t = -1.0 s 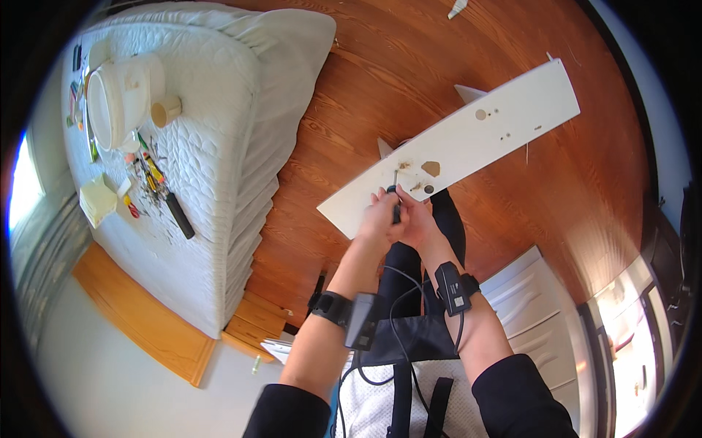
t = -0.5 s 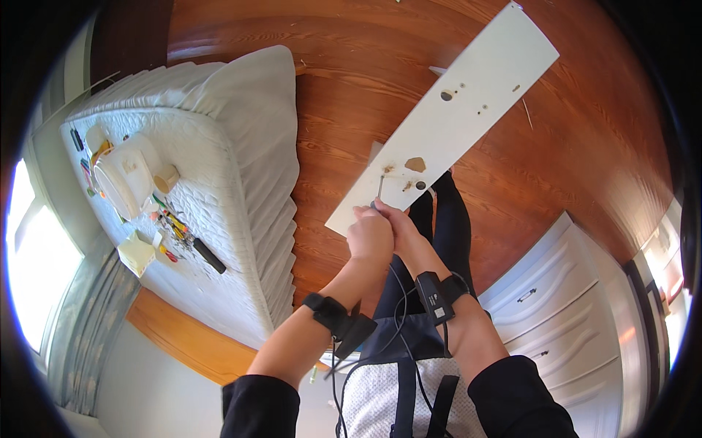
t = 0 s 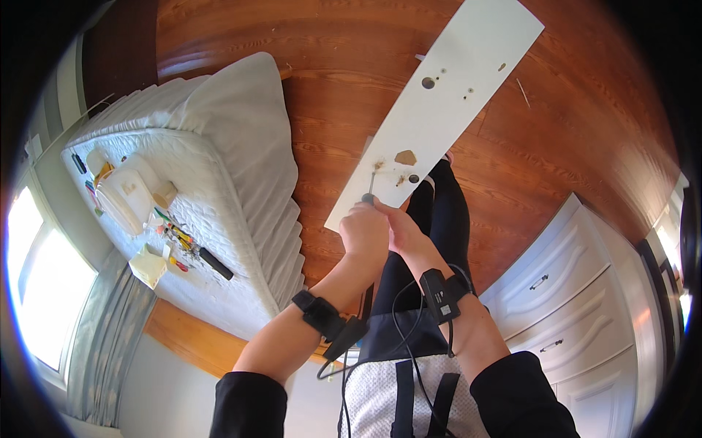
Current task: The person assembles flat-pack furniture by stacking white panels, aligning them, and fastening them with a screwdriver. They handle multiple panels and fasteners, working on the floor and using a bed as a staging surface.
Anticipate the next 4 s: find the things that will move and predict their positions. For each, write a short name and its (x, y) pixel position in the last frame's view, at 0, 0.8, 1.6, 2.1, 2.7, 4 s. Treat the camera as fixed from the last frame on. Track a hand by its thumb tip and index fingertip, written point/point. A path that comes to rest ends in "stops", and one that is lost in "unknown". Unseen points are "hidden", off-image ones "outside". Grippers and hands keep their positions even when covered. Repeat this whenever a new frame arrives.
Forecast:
black-handled screwdriver: (367, 199) (367, 202) (362, 201) (365, 207) (366, 205) (374, 213)
left hand: (379, 220)/(365, 220) (366, 231)/(358, 211) (360, 210)/(358, 221) (368, 229)/(357, 215) (376, 225)/(364, 234) (369, 212)/(374, 232)

